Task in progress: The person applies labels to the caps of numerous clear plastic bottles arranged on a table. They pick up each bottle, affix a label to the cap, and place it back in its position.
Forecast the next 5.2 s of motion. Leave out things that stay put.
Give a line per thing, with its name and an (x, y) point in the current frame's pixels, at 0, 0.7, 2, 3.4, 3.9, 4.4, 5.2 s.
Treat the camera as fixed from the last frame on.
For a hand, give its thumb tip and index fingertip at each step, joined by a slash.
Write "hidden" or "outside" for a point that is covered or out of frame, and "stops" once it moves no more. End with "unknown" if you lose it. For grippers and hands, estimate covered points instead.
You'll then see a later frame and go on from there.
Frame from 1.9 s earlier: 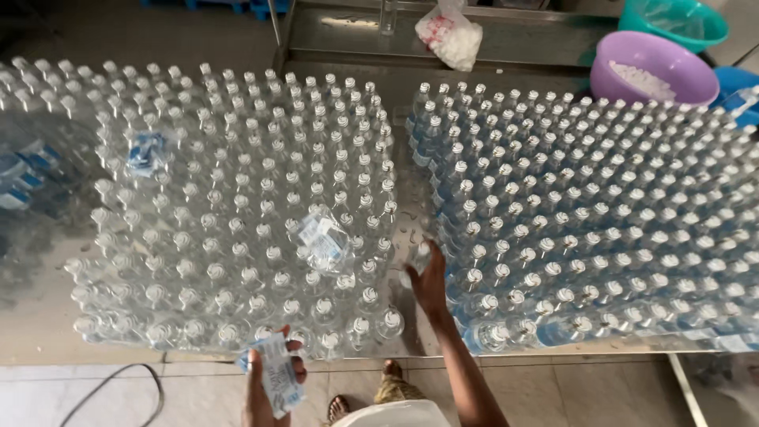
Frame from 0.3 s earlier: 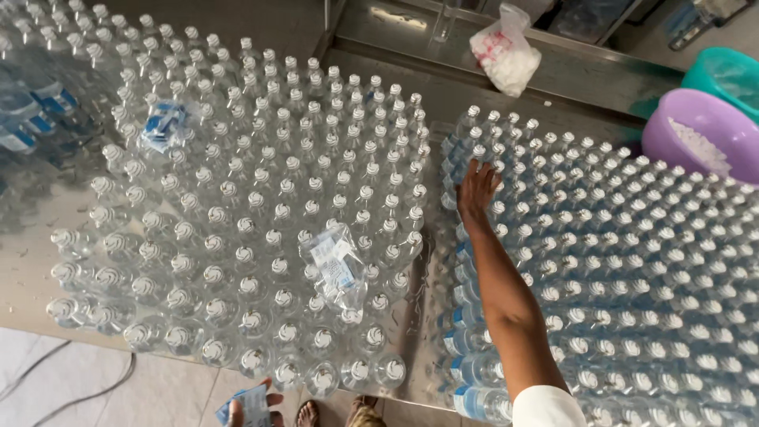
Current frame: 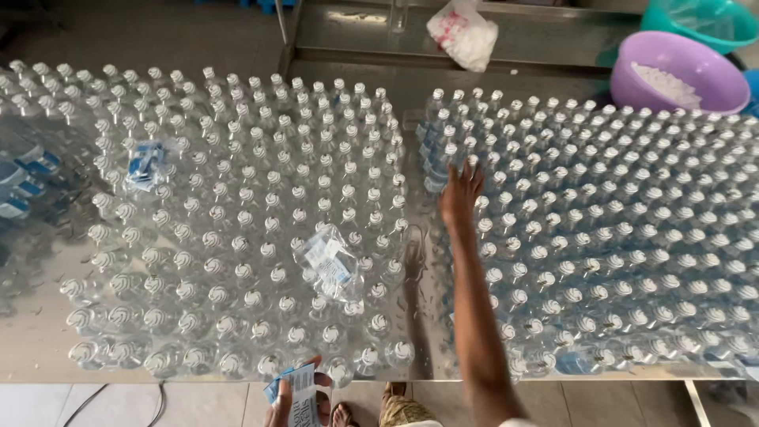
stack of blue and white labels: (298, 396) (296, 401) (330, 385) (338, 403) (313, 402) (322, 404) (296, 400)
clear bottle with white cap: (397, 232) (420, 241) (428, 306) stops
left hand: (285, 377)/(317, 361) (277, 384)/(313, 361) (313, 358)/(350, 340) (326, 373)/(360, 361) (299, 377)/(333, 363) (311, 373)/(345, 359) (279, 373)/(315, 358)
right hand: (453, 192)/(449, 165) (407, 252)/(430, 230) (400, 349)/(398, 332) (446, 301)/(449, 288) (444, 289)/(446, 276) (447, 296)/(445, 278) (437, 288)/(438, 277)

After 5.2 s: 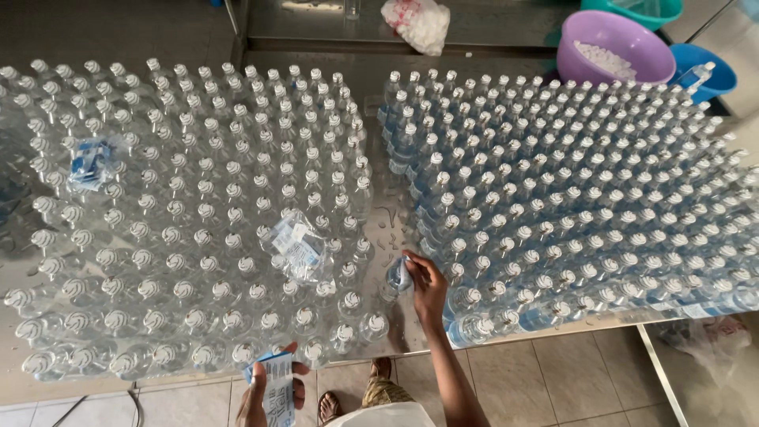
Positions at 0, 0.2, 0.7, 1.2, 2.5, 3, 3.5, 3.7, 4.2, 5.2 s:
stack of blue and white labels: (276, 388) (281, 388) (274, 399) (275, 404) (250, 414) (251, 400) (258, 396) (275, 390) (344, 362) (356, 396)
clear bottle with white cap: (397, 276) (397, 276) (399, 278) (396, 281) (396, 274) (392, 195) hidden hidden hidden hidden
clear bottle with white cap: hidden hidden hidden hidden hidden (362, 192) (362, 192) (365, 203) (397, 263) (397, 263)
blue and white sleeve label: (400, 273) (401, 278) (400, 276) (393, 286) (393, 279) (387, 206) hidden hidden hidden hidden
left hand: (257, 364)/(293, 346) (263, 360)/(299, 346) (253, 371)/(290, 355) (255, 376)/(292, 358) (227, 389)/(265, 367) (229, 385)/(268, 365) (234, 382)/(271, 359) (251, 373)/(288, 350) (331, 332)/(372, 330) (356, 350)/(391, 373)
right hand: (408, 265)/(408, 254) (416, 276)/(414, 264) (397, 296)/(422, 257) (381, 298)/(404, 257) (384, 288)/(401, 245) (389, 191)/(394, 170) (358, 207)/(372, 180) (352, 218)/(369, 192) (395, 294)/(417, 254) (390, 359)/(382, 343)

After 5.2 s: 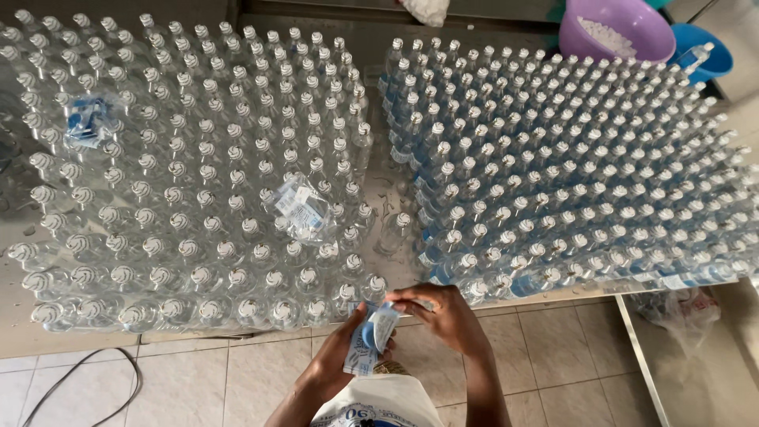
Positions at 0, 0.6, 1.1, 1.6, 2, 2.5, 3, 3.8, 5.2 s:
stack of blue and white labels: (362, 346) (364, 305) (366, 297) (363, 296) (369, 303) (347, 308) (324, 312) (302, 317) (347, 297)
clear bottle with white cap: (396, 230) (396, 230) (396, 230) (396, 230) (397, 231) (394, 232) (393, 237) (402, 161) hidden
blue and white sleeve label: (381, 325) (402, 221) (404, 223) (399, 224) (395, 234) (392, 235) (391, 243) (395, 171) hidden
left hand: (362, 305)/(394, 327) (355, 273)/(388, 276) (357, 267)/(388, 268) (353, 266)/(385, 268) (357, 276)/(387, 274) (336, 279)/(367, 276) (313, 283)/(346, 280) (290, 287)/(328, 283) (343, 263)/(379, 271)
right hand: (396, 312)/(388, 297) (412, 216)/(412, 202) (409, 220)/(410, 205) (413, 242)/(420, 220) (386, 244)/(410, 209) (382, 242)/(408, 215) (377, 252)/(396, 231) (391, 160)/(410, 134) (413, 252)/(413, 244)

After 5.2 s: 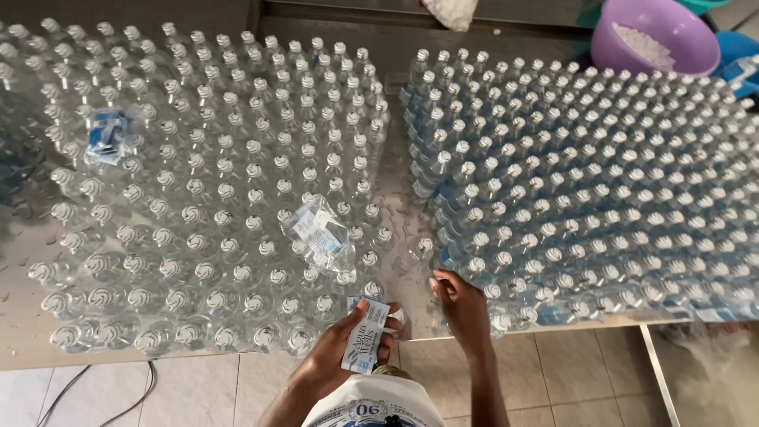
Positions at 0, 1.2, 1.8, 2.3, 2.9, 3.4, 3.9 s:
stack of blue and white labels: (365, 336) (355, 366) (359, 333) (359, 328) (354, 327) (345, 329) (346, 332)
blue and white sleeve label: hidden (373, 337) (419, 244) (419, 248) (418, 253) (420, 250) (411, 258)
left hand: (363, 301)/(399, 307) (355, 323)/(389, 352) (347, 309)/(381, 305) (348, 304)/(381, 299) (342, 301)/(377, 297) (332, 303)/(368, 299) (333, 307)/(369, 301)
right hand: (434, 282)/(433, 272) (387, 324)/(386, 310) (432, 237)/(431, 226) (428, 244)/(430, 228) (424, 264)/(442, 241) (414, 263)/(445, 225) (399, 272)/(426, 242)

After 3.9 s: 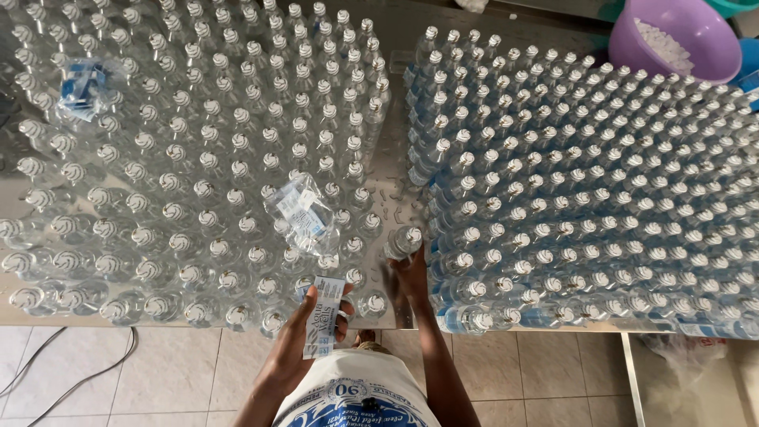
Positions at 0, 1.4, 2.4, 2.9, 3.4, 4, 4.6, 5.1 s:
stack of blue and white labels: (323, 318) (290, 331) (349, 310) (366, 333) (365, 331) (357, 309) (345, 313) (332, 317)
clear bottle with white cap: hidden (374, 113) (400, 242) (405, 247) stops
blue and white sleeve label: hidden hidden hidden (381, 312) (381, 307) (405, 241) (404, 245) (397, 253)
left hand: (311, 292)/(350, 288) (271, 307)/(312, 294) (339, 282)/(377, 284) (373, 302)/(398, 330) (358, 293)/(395, 308) (345, 288)/(383, 293) (331, 292)/(370, 295) (315, 299)/(356, 296)
right hand: (387, 259)/(417, 231) (401, 159)/(401, 135) (390, 259)/(407, 232) (390, 304)/(392, 282) (401, 291)/(398, 275) (421, 233)/(420, 223) (399, 266)/(435, 228) (386, 264)/(409, 236)

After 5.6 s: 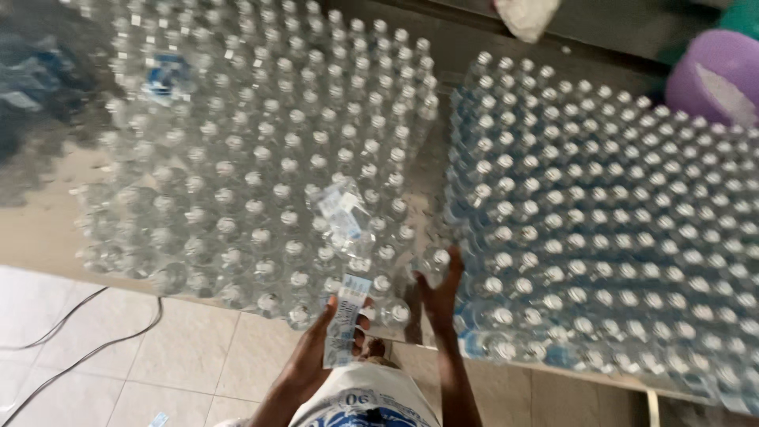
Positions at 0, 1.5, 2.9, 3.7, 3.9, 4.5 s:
stack of blue and white labels: (346, 321) (263, 335) (313, 317) (335, 377) (351, 392) (369, 375)
clear bottle with white cap: hidden hidden (432, 194) (432, 275) stops
blue and white sleeve label: hidden hidden hidden hidden (370, 369) (435, 266)
left hand: (332, 300)/(370, 305) (243, 317)/(290, 313) (293, 297)/(339, 295) (329, 349)/(367, 369) (357, 352)/(387, 377) (365, 341)/(400, 343)

